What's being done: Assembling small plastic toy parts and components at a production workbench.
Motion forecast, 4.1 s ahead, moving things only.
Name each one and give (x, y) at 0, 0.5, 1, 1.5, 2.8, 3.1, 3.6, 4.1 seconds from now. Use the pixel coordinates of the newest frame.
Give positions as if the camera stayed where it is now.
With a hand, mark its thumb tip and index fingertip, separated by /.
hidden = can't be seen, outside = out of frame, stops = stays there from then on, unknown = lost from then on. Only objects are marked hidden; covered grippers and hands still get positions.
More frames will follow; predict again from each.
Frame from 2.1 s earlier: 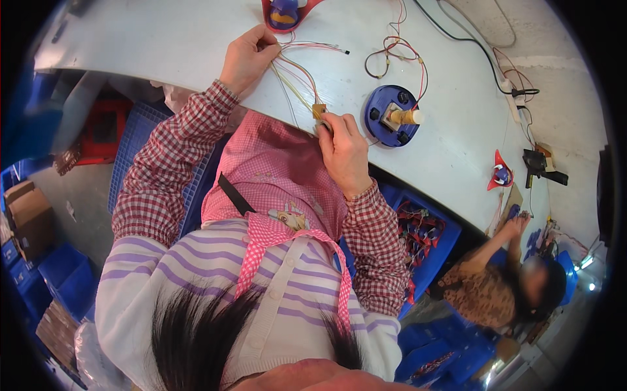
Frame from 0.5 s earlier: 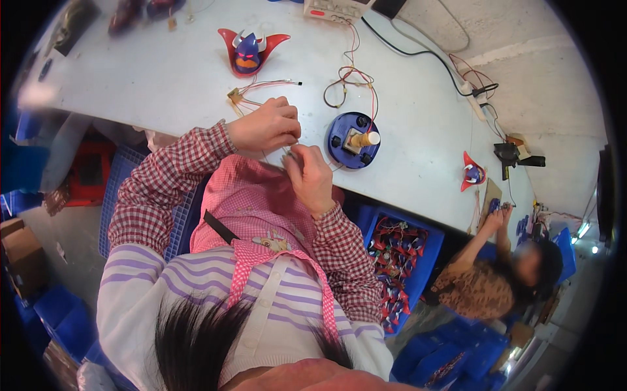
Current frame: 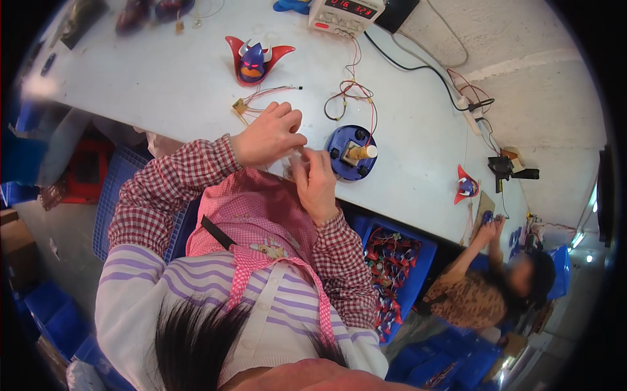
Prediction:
purple horned toy head with red collar: (253, 62) (253, 62) (253, 62) (253, 62) (253, 62) (253, 62) (238, 57) (249, 57)
round blue toy base: (351, 152) (351, 152) (351, 152) (351, 152) (359, 141) (351, 154) (356, 149) (356, 149)
wire harness with small circuit boards: (251, 111) (265, 114) (263, 116) (246, 116) (259, 124) (259, 124) (259, 124) (263, 96)
yellow-handled wired test plug: (360, 152) (360, 152) (360, 152) (360, 152) (362, 154) (401, 142) (391, 136) (391, 136)
left hand: (294, 143)/(300, 140) (291, 145)/(300, 131) (287, 140)/(285, 122) (271, 142)/(272, 138) (348, 172)/(358, 122) (347, 167)/(351, 124) (242, 71)/(227, 48) (253, 65)/(251, 52)
right hand: (296, 164)/(301, 152) (298, 144)/(303, 134) (295, 149)/(299, 140) (288, 157)/(289, 144) (349, 152)/(356, 145) (407, 137)/(412, 137) (261, 135)/(282, 100) (264, 102)/(262, 89)

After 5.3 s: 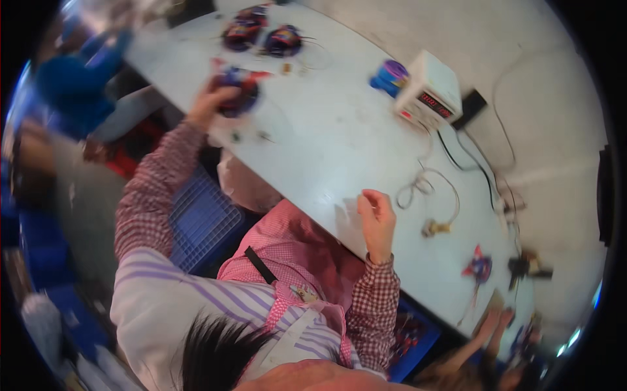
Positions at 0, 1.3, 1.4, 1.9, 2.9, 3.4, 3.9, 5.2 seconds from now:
yellow-handled wired test plug: (435, 228) (435, 228) (435, 228) (435, 228) (435, 228) (439, 216) (398, 216) (398, 216)
purple horned toy head with red collar: (476, 267) (452, 251) (455, 258) (438, 275) (328, 123) (331, 106) stops
round blue toy base: (486, 269) (467, 258) (458, 260) (456, 253) (395, 210) (393, 214) stops
wire harness with small circuit boards: (470, 303) (453, 287) (452, 286) (448, 294) (318, 157) (318, 157) (318, 157) (318, 172)
left hand: (232, 92)/(231, 74) (428, 283)/(454, 261) (442, 276)/(466, 252) (419, 276)/(442, 260) (317, 119)/(341, 122) (382, 185)/(382, 173) (380, 192)/(382, 186) (294, 166)/(297, 156)
right hand: (361, 201)/(363, 192) (473, 256)/(473, 261) (464, 260)/(467, 261) (455, 260)/(452, 262) (373, 205)/(385, 205) (433, 212)/(438, 211) (393, 214)/(403, 209) (325, 148)/(328, 140)

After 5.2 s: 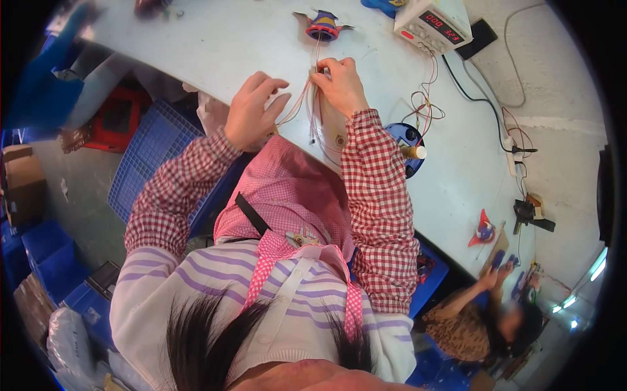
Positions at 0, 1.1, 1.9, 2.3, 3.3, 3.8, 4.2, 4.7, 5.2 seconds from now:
purple horned toy head with red collar: (323, 26) (327, 35) (319, 41) stops
wire harness with small circuit boards: (312, 103) (312, 101) (316, 112) (316, 112) (316, 116) (321, 115) (320, 115) (322, 117) (327, 117)
left hand: (282, 96)/(284, 85) (325, 41)/(297, 5) (269, 128)/(277, 113) (277, 141)/(277, 135) (299, 151)/(303, 154) (301, 153)/(303, 157) (301, 153)/(304, 155) (302, 151)/(305, 157) (297, 152)/(298, 152)
right hand: (318, 74)/(321, 66) (322, 78)/(329, 76) (336, 88)/(342, 78) (308, 169)/(313, 157) (324, 163)/(328, 152) (338, 157)/(344, 145) (338, 154)/(344, 143) (310, 165)/(311, 158) (310, 166)/(315, 160)

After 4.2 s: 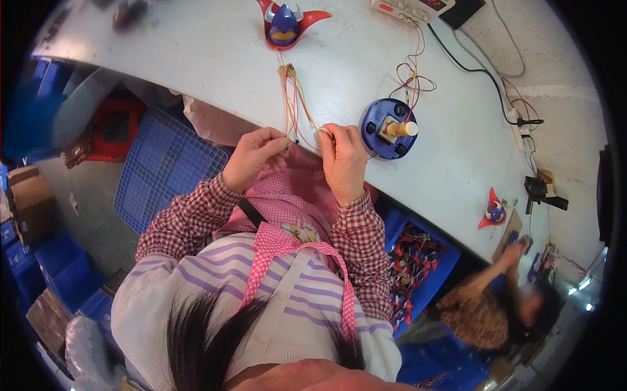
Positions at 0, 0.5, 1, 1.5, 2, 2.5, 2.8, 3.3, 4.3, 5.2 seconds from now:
yellow-handled wired test plug: (399, 129) (399, 129) (399, 129) (401, 126) (444, 136) (438, 136) stops
purple horned toy head with red collar: (284, 25) (284, 25) (284, 25) (284, 25) (284, 25) (282, 23) (281, 22) (397, 117) (159, 18) outside
round blue toy base: (389, 129) (389, 129) (389, 129) (389, 131) (391, 131) (392, 125) (392, 125) (389, 136) (159, 30) hidden
wire harness with small circuit boards: (295, 100) (297, 101) (302, 100) (287, 97) (287, 97) (287, 97) (278, 103) (360, 164) hidden hidden
round blue toy base: hidden hidden hidden hidden hidden hidden hidden (502, 184) (502, 184) (490, 173)
left hand: (284, 141)/(288, 143) (284, 139)/(289, 145) (280, 140)/(282, 141) (376, 151)/(393, 94) (376, 141)/(384, 87) (295, 38)/(262, 13) (298, 35)/(284, 21) (380, 132)/(383, 97) (173, 10)/(174, 8) (292, 163)/(307, 150)
right hand: (323, 139)/(327, 126) (294, 153)/(292, 145) (293, 154)/(296, 147) (390, 127)/(404, 120) (438, 131)/(446, 131) (338, 89)/(349, 74) (290, 73)/(298, 68) (410, 133)/(418, 125) (313, 114)/(322, 107) (500, 177)/(506, 187)

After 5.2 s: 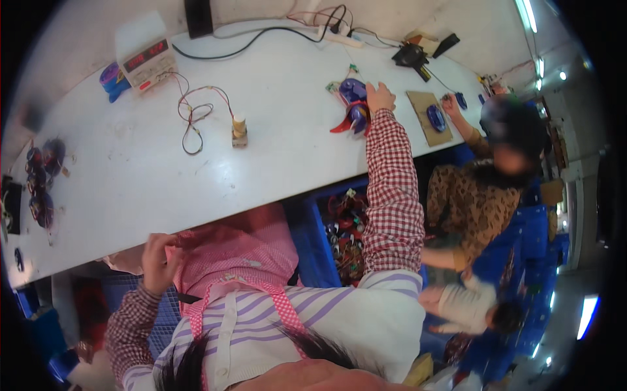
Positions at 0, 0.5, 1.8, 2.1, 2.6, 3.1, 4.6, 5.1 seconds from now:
yellow-handled wired test plug: (239, 132) (239, 132) (239, 132) (239, 132) (239, 132) (243, 126) (188, 186) (188, 185)
purple horned toy head with red collar: (356, 117) (360, 137) (105, 203) (106, 183) (115, 164) (108, 168) (108, 167) (117, 162)
round blue toy base: (354, 93) (348, 104) (209, 181) (197, 174) (194, 185) stops
wire harness with small circuit boards: hidden hidden (110, 290) (117, 256) (101, 240) (101, 240) (101, 240) (126, 235)
left hand: (176, 251)/(172, 237) (346, 151)/(321, 115) (104, 190)/(110, 179) (107, 170)/(110, 165) (105, 152)/(110, 154) (170, 187)/(162, 175) (127, 164)/(110, 154) (120, 170)/(119, 162)
right hand: (362, 86)/(379, 87) (340, 97)/(351, 100) (220, 191)/(207, 179) (195, 192)/(180, 183) (245, 153)/(258, 126) (242, 122)/(244, 118) (195, 196)/(192, 181) (175, 262)/(174, 244)

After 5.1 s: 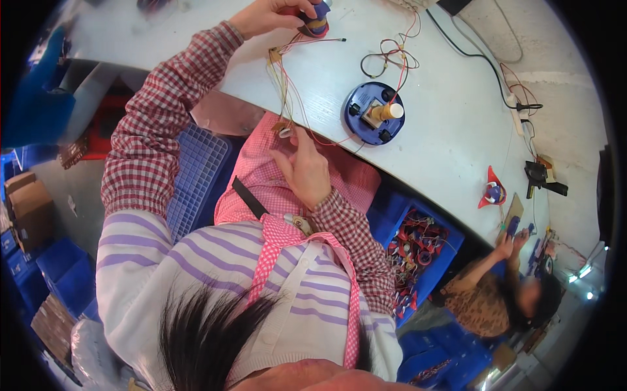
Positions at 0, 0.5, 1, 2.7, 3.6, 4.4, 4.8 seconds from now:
left hand: (304, 25)/(312, 19) (271, 34)/(270, 17) (277, 135)/(278, 138) (275, 50)/(265, 54) (279, 117)/(278, 113) (268, 123)/(269, 113) (259, 115)/(260, 114)
right hand: (278, 151)/(293, 136) (278, 140)/(287, 127) (293, 139)/(284, 128) (286, 127)/(284, 126) (296, 125)/(287, 121) (289, 136)/(284, 129) (286, 118)/(287, 113)

